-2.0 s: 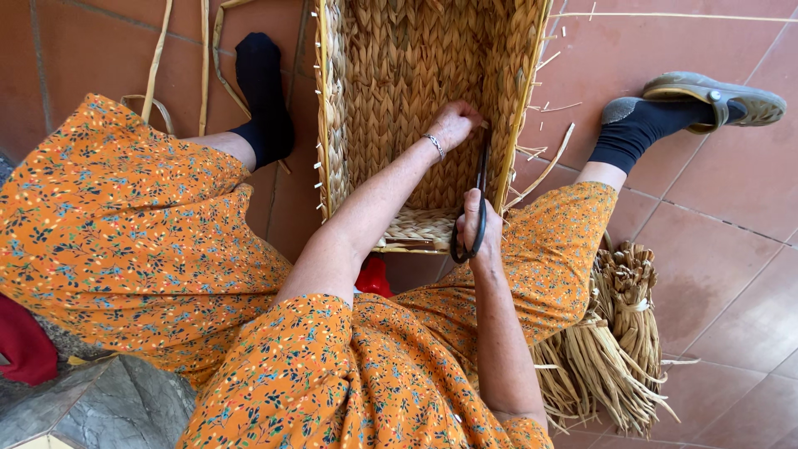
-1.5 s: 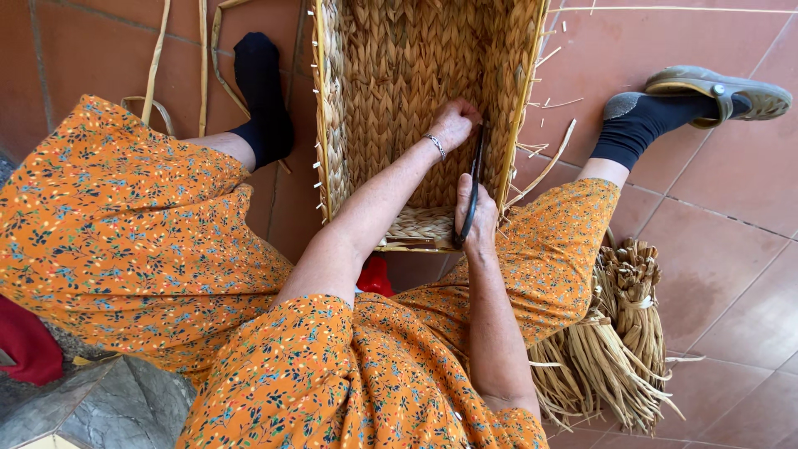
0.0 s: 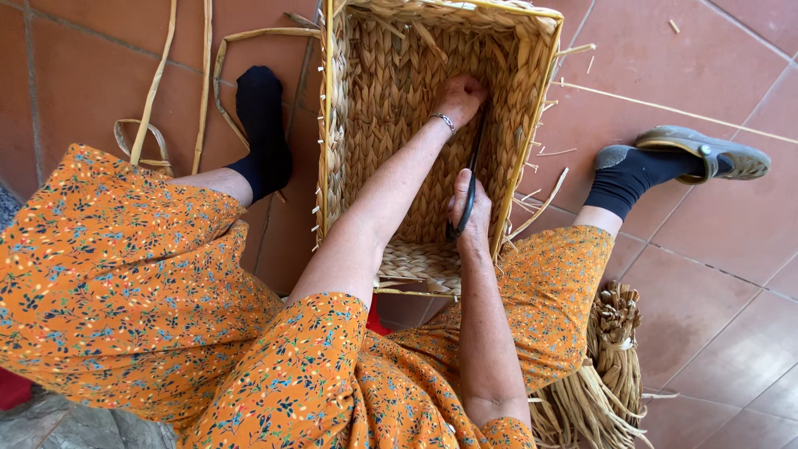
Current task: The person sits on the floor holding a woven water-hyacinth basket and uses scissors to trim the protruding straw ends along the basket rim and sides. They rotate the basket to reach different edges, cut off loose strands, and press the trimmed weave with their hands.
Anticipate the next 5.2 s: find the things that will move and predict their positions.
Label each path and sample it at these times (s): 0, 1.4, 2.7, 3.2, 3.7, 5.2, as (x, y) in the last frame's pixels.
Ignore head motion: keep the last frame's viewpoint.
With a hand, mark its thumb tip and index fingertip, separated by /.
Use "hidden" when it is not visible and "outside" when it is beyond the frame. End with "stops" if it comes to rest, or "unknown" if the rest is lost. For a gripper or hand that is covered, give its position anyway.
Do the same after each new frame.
large black scissors: (473, 168) (481, 149) (481, 138) (479, 134) (479, 128) (533, 279)
left hand: (489, 86)/(488, 85) (504, 49)/(503, 44) (488, 58)/(489, 65) (484, 59)/(486, 63) (485, 55)/(486, 61) (412, 107)/(417, 110)
right hand: (466, 172)/(454, 189) (473, 152)/(460, 174) (476, 133)/(464, 161) (472, 133)/(464, 159) (474, 126)/(463, 155) (531, 310)/(517, 277)

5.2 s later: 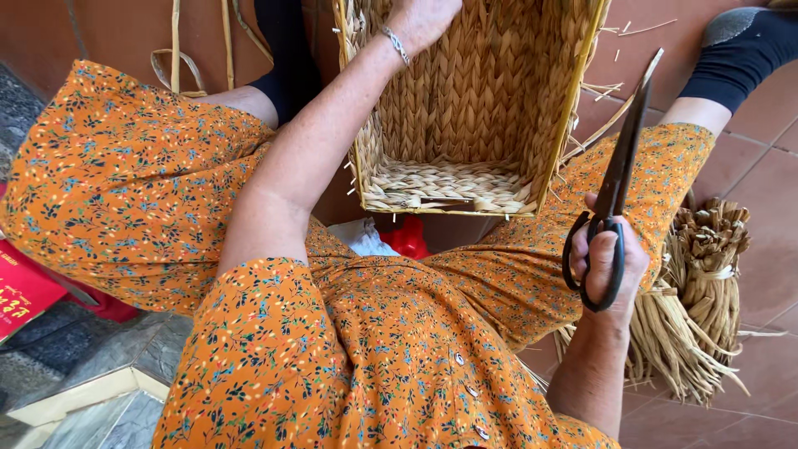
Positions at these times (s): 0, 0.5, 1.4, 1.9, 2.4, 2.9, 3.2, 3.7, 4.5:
woven rectangular basket: (459, 72) (459, 72) (459, 72) (464, 26) (471, 26) outside (506, 21) (499, 30) (499, 30)
large black scissors: (611, 200) (597, 207) (586, 197) outside outside outside (664, 134) (605, 143) (601, 109)
left hand: outside/(468, 3) (439, 159)/(437, 154) (438, 166)/(443, 153) (364, 166)/(340, 131) (389, 169)/(386, 159) outside outside (584, 45)/(582, 45) (616, 31)/(605, 37)
right hand: (605, 236)/(590, 200) (580, 236)/(592, 207) (565, 228)/(582, 200) (603, 12)/outside outside outside (640, 144)/(643, 134) (620, 155)/(584, 147) (613, 102)/(564, 137)

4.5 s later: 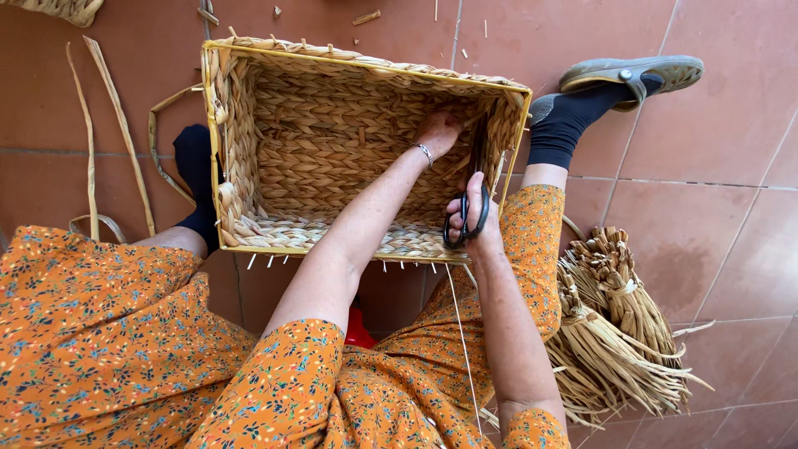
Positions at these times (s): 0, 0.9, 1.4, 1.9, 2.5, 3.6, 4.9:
large black scissors: (475, 177) (473, 208) (483, 224) (476, 196) (467, 200) (501, 200) (495, 213)
left hand: (468, 119)/(464, 123) (434, 132)/(437, 125) (461, 151)/(461, 151) (465, 145)/(463, 148) (442, 142)/(443, 143) (477, 181)/(473, 179) (470, 198)/(470, 196)
right hand: (480, 171)/(457, 204) (480, 218)/(458, 220) (505, 225)/(466, 269) (493, 181)/(464, 221) (473, 199)/(467, 232) (523, 218)/(524, 207) (522, 223)/(528, 233)

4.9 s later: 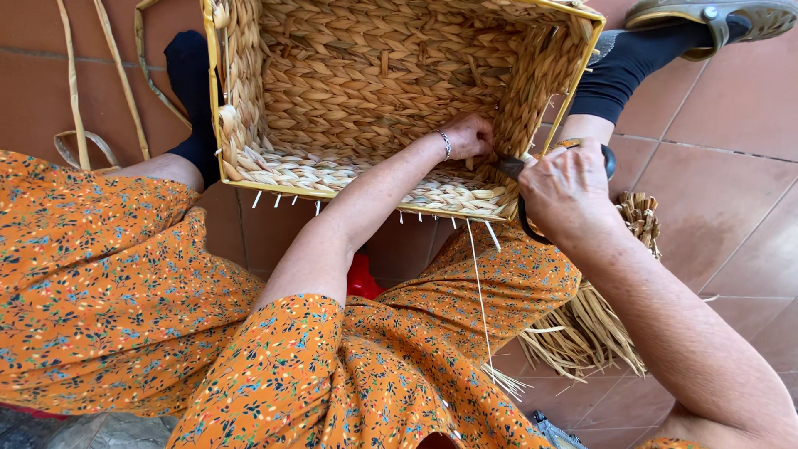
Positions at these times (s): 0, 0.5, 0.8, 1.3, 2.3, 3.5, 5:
large black scissors: (519, 170) (515, 169) (516, 168) (511, 169) (511, 172) (495, 164) (500, 200)
left hand: (491, 150)/(491, 148) (471, 141)/(475, 139) (460, 157)/(477, 155) (465, 162)/(465, 161) (478, 164)/(469, 162) (479, 163)/(473, 162) (458, 171)/(452, 169)
right hand: (547, 184)/(551, 195) (527, 179)/(534, 188) (545, 180)/(549, 186) (534, 184)/(539, 195) (529, 177)/(534, 171) (510, 189)/(521, 190) (491, 230)/(521, 206)

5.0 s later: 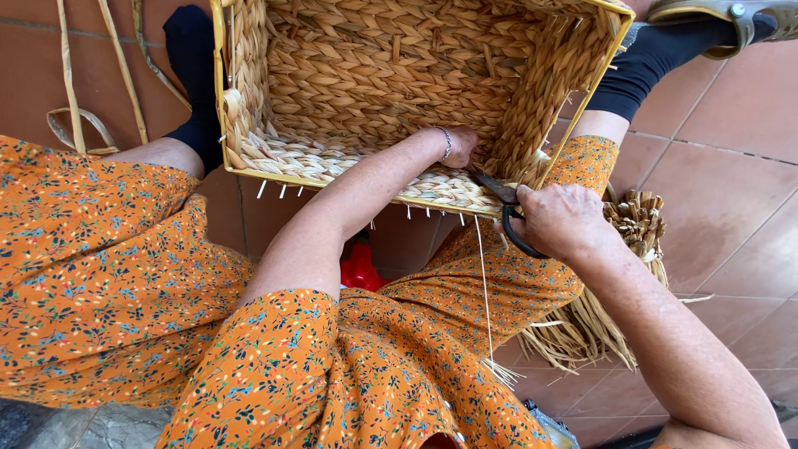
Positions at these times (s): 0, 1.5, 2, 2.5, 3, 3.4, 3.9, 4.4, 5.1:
large black scissors: (506, 196) (515, 197) (542, 200) (518, 169) (516, 163) (446, 150) (454, 175) (431, 173) (424, 172)
left hand: (463, 164)/(457, 161) (468, 164)/(468, 161) (468, 154)/(476, 155) (494, 148)/(497, 149) (458, 119)/(457, 122) (325, 120)/(326, 114) (390, 145)/(387, 136) (386, 146)/(380, 142) (384, 147)/(381, 145)
right hand: (496, 226)/(528, 203) (500, 238)/(540, 208) (545, 246)/(559, 195) (533, 187)/(544, 184) (532, 194)/(535, 166) (447, 191)/(464, 142) (460, 212)/(471, 171) (433, 206)/(441, 170) (427, 207)/(438, 163)

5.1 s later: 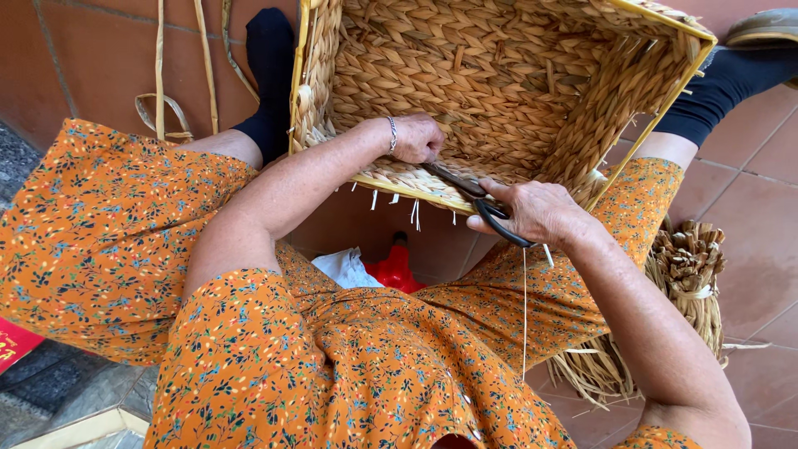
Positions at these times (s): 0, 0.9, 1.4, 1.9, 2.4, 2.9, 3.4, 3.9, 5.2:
woven rectangular basket: (479, 85) (479, 85) (479, 85) (479, 85) (479, 85) (479, 85) (479, 85) (479, 85) (489, 71)
large black scissors: (471, 190) (470, 192) (489, 191) (452, 175) (432, 168) (456, 174) (441, 173) (430, 163) (647, 273)
left hand: (430, 159)/(428, 157) (435, 140)/(434, 141) (409, 153)/(408, 147) (404, 138)/(403, 133) (406, 140)/(402, 133) (371, 143)/(366, 135) (385, 131)/(386, 131) (395, 111)/(396, 117) (396, 130)/(399, 91)
right hand: (472, 225)/(486, 181) (471, 220)/(478, 186) (485, 220)/(496, 179) (447, 198)/(459, 164) (426, 186)/(436, 160) (456, 200)/(463, 162) (444, 200)/(449, 161) (428, 185)/(436, 156) (623, 286)/(617, 265)

